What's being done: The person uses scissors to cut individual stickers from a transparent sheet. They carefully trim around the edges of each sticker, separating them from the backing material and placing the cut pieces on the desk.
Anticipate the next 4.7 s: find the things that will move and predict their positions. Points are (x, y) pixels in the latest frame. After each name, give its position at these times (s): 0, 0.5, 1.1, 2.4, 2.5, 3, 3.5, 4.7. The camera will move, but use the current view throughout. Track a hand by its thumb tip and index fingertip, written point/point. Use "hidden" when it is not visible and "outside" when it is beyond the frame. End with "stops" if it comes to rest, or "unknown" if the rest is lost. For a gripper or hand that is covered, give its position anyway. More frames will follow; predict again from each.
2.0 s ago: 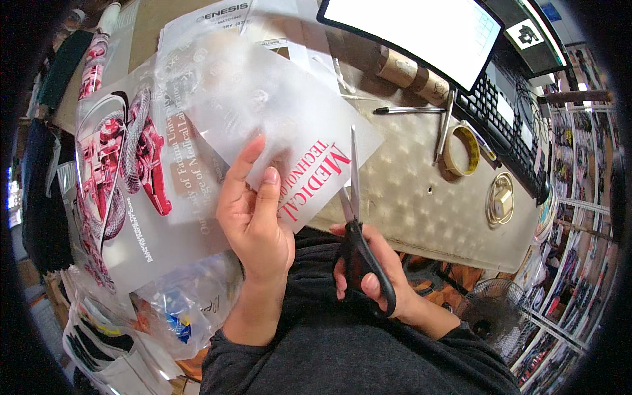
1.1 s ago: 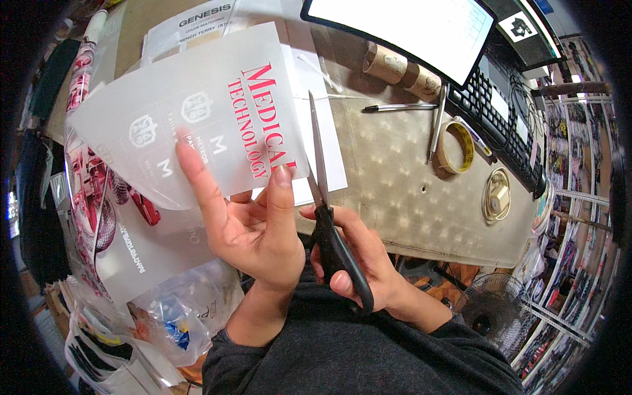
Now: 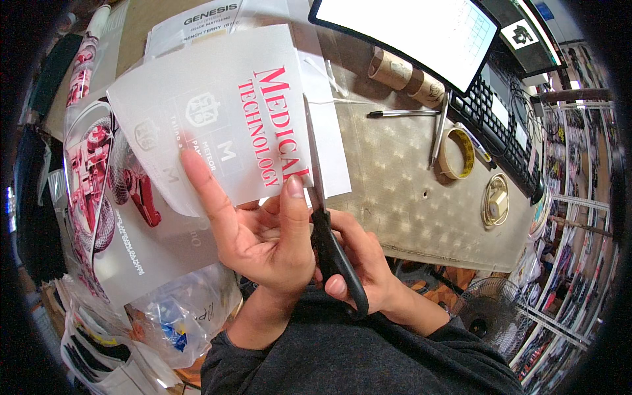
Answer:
black-handled scissors: (322, 219) (443, 140) outside (329, 215) (330, 216) (334, 222) (337, 224) (338, 205)
translucent sticker sheet with white logos: (212, 120) (200, 150) (188, 115) (231, 114) (232, 114) (233, 115) (232, 115) (230, 127)
left hand: (286, 186)/(189, 146) (230, 195)/(197, 157) (267, 281)/(202, 229) (300, 161)/(220, 112) (300, 163)/(225, 110) (302, 167)/(221, 111) (305, 165)/(216, 110) (314, 186)/(233, 131)
right hand: (315, 286)/(313, 207) (337, 210)/(399, 117) (321, 50)/(325, 19) (318, 282)/(318, 207) (317, 283)/(318, 208) (318, 288)/(323, 212) (315, 286)/(328, 208) (314, 266)/(329, 197)

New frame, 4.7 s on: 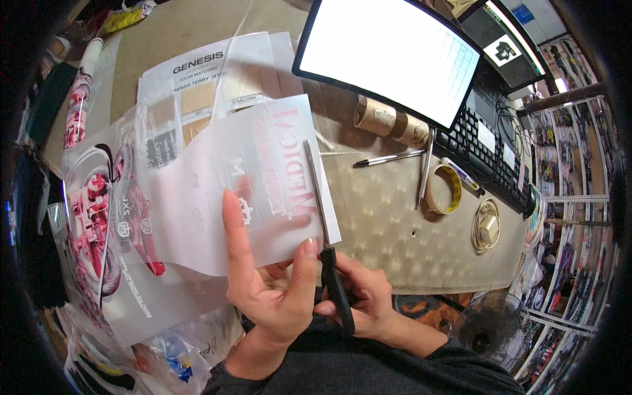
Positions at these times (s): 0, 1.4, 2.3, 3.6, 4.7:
black-handled scissors: (328, 255) (327, 219) (319, 311) (316, 314) (321, 318)
translucent sticker sheet with white logos: (222, 193) (201, 202) (195, 232) (192, 237) (186, 240)
left hand: (303, 244)/(226, 195) (267, 243)/(221, 200) (211, 309)/(203, 276) (209, 312)/(199, 277) (201, 312)/(189, 275)
right hand: (309, 311)/(319, 247) (313, 276)/(314, 224) (330, 355)/(308, 314) (323, 360)/(304, 314) (326, 371)/(309, 319)

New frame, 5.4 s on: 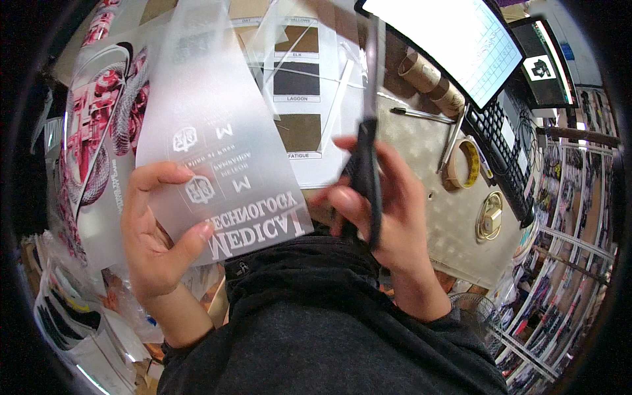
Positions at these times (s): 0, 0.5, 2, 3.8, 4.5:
black-handled scissors: (367, 138) (391, 81) (248, 216) (246, 201) (241, 191)
translucent sticker sheet with white logos: (207, 138) (251, 92) (224, 115) (227, 106) (228, 109)
left hand: (199, 228)/(179, 169) (228, 196)/(175, 139) (195, 178)/(172, 145) (203, 190)/(179, 149) (200, 206)/(177, 144)
right hand: (322, 200)/(335, 143) (322, 96)/(357, 69) (250, 269)/(250, 220) (246, 263)/(245, 203) (244, 255)/(242, 196)

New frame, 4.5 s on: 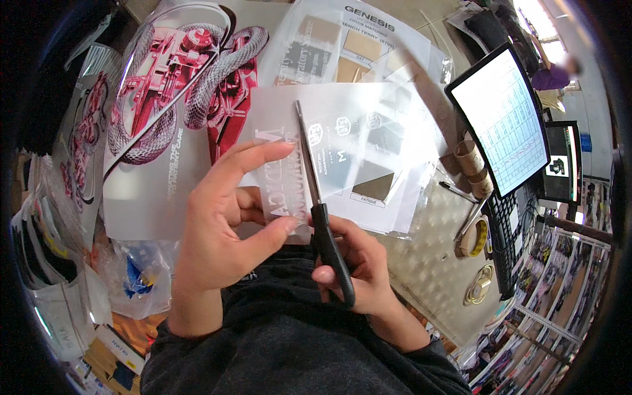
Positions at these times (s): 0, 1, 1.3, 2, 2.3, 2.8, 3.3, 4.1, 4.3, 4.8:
black-handled scissors: (320, 215) (355, 220) (353, 218) (354, 217) (354, 217) (385, 207) (462, 210) (517, 275) (520, 288) (536, 304)
translucent sticker sheet with white logos: (346, 143) (384, 159) (384, 159) (384, 159) (384, 159) (384, 159) (384, 159) (384, 159) (384, 159) (375, 149)
"Medical Technology" sticker: hidden (267, 204) (267, 202) (265, 202) (263, 201) (254, 197) (335, 215) (518, 267) stops
left hand: (286, 219)/(283, 151) (224, 263)/(280, 177) (226, 258)/(282, 173) (216, 263)/(279, 176) (225, 260)/(281, 171) (233, 259)/(281, 168) (387, 278)/(423, 224) (243, 126)/(237, 80) (250, 139)/(247, 93) (272, 127)/(274, 93)
right hand: (312, 274)/(313, 218) (371, 291)/(351, 218) (369, 288)/(348, 214) (363, 284)/(349, 213) (364, 283)/(349, 212) (375, 270)/(374, 208) (430, 252)/(466, 210) (511, 277)/(526, 273) (516, 286)/(527, 283) (527, 295)/(539, 298)

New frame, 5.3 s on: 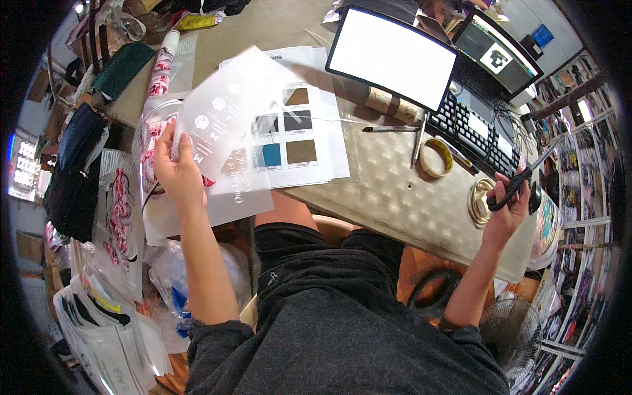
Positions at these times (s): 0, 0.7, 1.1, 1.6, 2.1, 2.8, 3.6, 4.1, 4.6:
black-handled scissors: (523, 176) (398, 172) (327, 119) (330, 92) (369, 175) (323, 201) (323, 208) (324, 211) (331, 189)
translucent sticker sheet with white logos: (225, 117) (283, 124) (287, 139) (292, 135) (281, 94) (273, 132) (266, 130) (266, 128) (270, 136)
left hand: (186, 134)/(179, 122) (288, 169)/(298, 154) (301, 211)/(295, 186) (249, 150)/(263, 128) (292, 129)/(262, 91) (304, 167)/(258, 144) (300, 173)/(253, 143) (302, 170)/(246, 149) (309, 179)/(260, 152)
right hand: (502, 183)/(518, 169) (386, 183)/(395, 165) (318, 146)/(328, 130) (323, 123)/(325, 101) (363, 201)/(364, 176) (315, 233)/(317, 203) (312, 243)/(318, 206) (311, 245)/(319, 204) (315, 225)/(325, 188)

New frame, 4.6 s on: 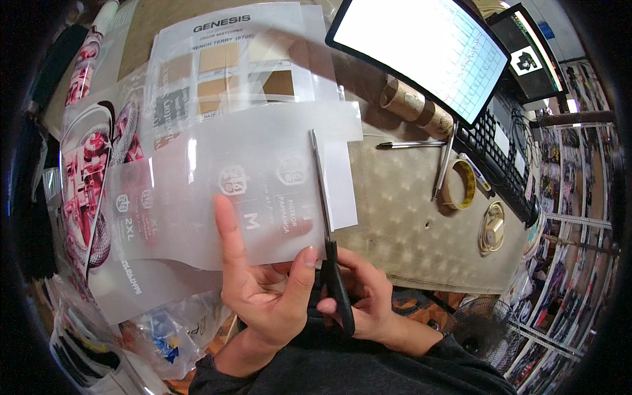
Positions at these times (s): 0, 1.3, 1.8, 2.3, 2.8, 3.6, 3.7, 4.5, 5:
black-handled scissors: (331, 249) (338, 291) (351, 293) (321, 291) (318, 287) (320, 295) (320, 295) (320, 289) (317, 278)
translucent sticker sheet with white logos: (227, 188) (182, 181) (193, 164) (240, 182) (243, 190) (242, 192) (243, 191) (247, 199) (253, 200)
left hand: (301, 250)/(215, 200) (196, 256)/(176, 244) (213, 247)/(175, 201) (268, 256)/(232, 209) (273, 262)/(230, 211) (274, 264)/(230, 212) (274, 264)/(231, 212) (278, 272)/(238, 221) (283, 281)/(244, 229)
right hand: (312, 308)/(321, 246) (337, 334)/(328, 293) (353, 336)/(336, 292) (320, 337)/(312, 294) (316, 333)/(309, 290) (316, 342)/(312, 296) (316, 341)/(312, 297) (313, 336)/(312, 292) (308, 326)/(310, 282)

